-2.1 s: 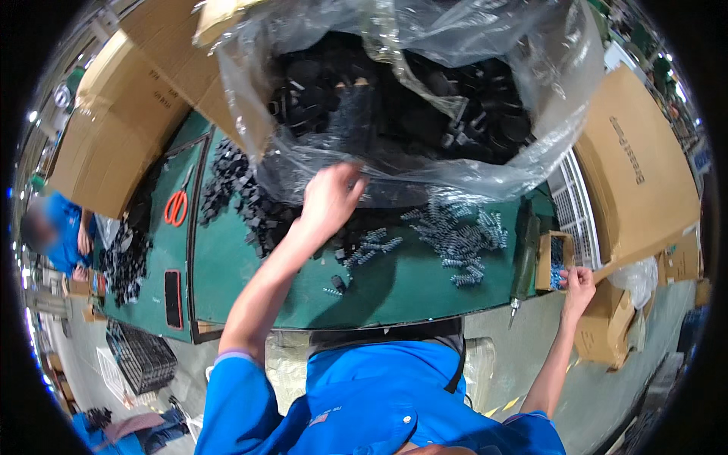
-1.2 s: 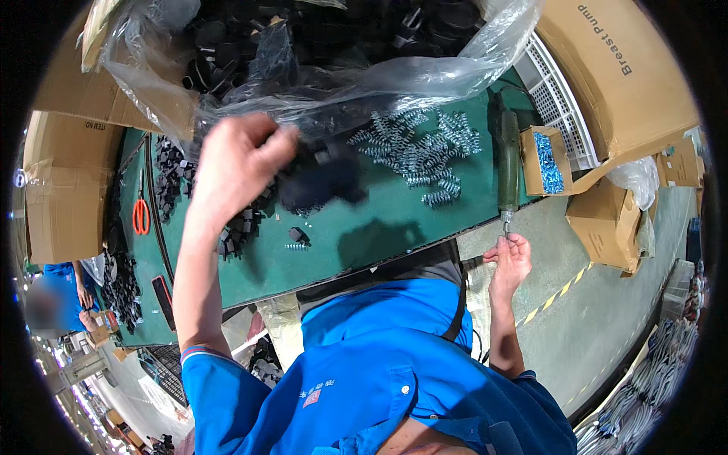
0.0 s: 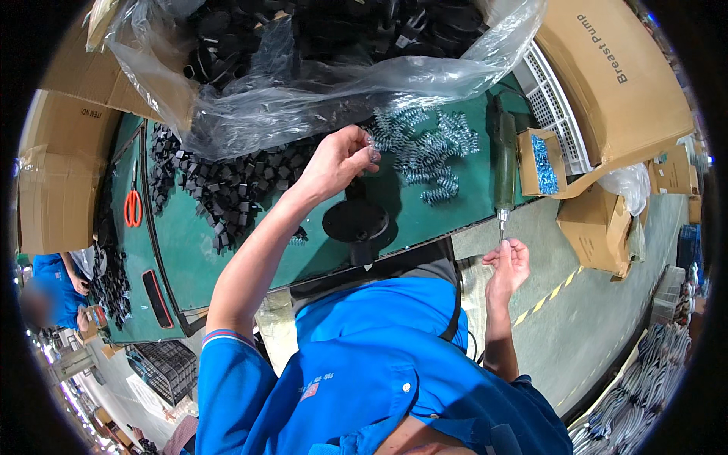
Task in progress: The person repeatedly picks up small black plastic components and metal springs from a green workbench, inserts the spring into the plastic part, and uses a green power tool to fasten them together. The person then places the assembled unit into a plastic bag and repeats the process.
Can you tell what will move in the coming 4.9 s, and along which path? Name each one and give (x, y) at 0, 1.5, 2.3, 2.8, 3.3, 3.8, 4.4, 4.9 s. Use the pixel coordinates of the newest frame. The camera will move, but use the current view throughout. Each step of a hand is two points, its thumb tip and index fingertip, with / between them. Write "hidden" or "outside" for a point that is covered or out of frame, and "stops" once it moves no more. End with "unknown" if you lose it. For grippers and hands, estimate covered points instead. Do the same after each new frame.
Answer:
round black plastic housing: (356, 222) (356, 222) (356, 222) (356, 222) (356, 222) (356, 222) (370, 236) (362, 260)
metal coil spring: (373, 148) (377, 256) (347, 169) (362, 185) (368, 182) hidden hidden hidden
small black plastic button: hidden hidden hidden (379, 167) (377, 178) (364, 184) (374, 196) (370, 221)
left hand: (375, 150)/(372, 151) (368, 252)/(380, 257) (345, 184)/(343, 165) (358, 196)/(358, 182) (362, 193)/(362, 179) (354, 199)/(347, 175) (352, 210)/(366, 208) (346, 228)/(371, 222)
right hand: (506, 243)/(508, 242) (391, 260)/(385, 251) (347, 147)/(340, 125) (390, 178)/(379, 161) (385, 188)/(380, 168) (379, 188)/(366, 172) (379, 202)/(374, 183) (376, 231)/(372, 210)

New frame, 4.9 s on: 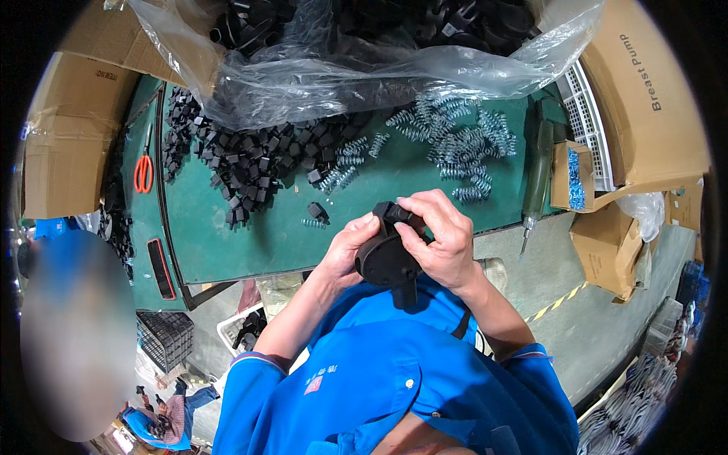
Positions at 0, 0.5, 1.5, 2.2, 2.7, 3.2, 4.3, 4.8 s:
round black plastic housing: (389, 256) (401, 271) (413, 266) (406, 223) (376, 218) stops
green electric screwdriver: (538, 173) (538, 173) (538, 173) (538, 173) (538, 173) (551, 173) (529, 147) (529, 151)
small black plastic button: (400, 214) (420, 223) hidden hidden hidden hidden hidden hidden
small blue metal screw: (522, 251) (522, 251) (522, 251) (522, 251) (522, 251) (511, 263) (421, 200) (418, 200)
left hand: (372, 217)/(398, 214) (385, 230)/(410, 229) (428, 220)/(419, 202) (415, 214)/(405, 200) (406, 211)/(401, 191) (411, 209)/(407, 187) (411, 214)/(406, 192) (413, 214)/(407, 194)
right hand: (404, 225)/(404, 203) (416, 237)/(418, 213) (453, 199)/(448, 180) (433, 205)/(426, 191) (532, 181)/(567, 165) (534, 193)/(542, 165) (470, 156)/(499, 101) (470, 158)/(496, 103)

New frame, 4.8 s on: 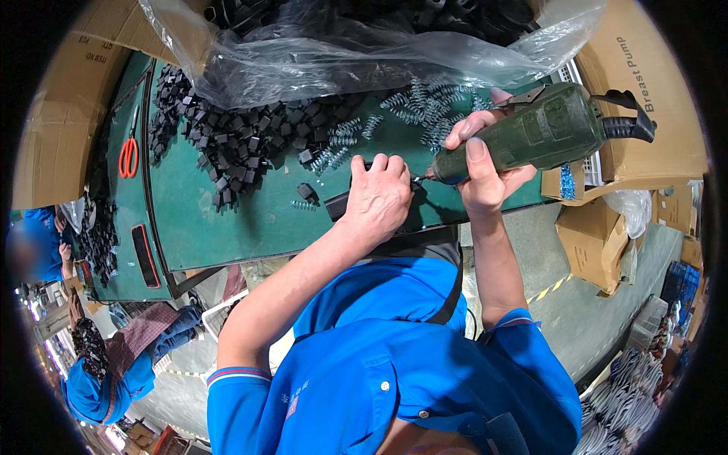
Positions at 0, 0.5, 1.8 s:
round black plastic housing: (366, 200) (366, 200) (382, 223)
green electric screwdriver: (530, 134) (516, 153) (531, 165)
small blue metal screw: (415, 180) (415, 179) (394, 208)
left hand: (405, 197)/(399, 177) (403, 192)/(399, 181) (394, 229)/(383, 195)
right hand: (470, 139)/(496, 88) (431, 163)/(459, 107) (400, 202)/(408, 215)

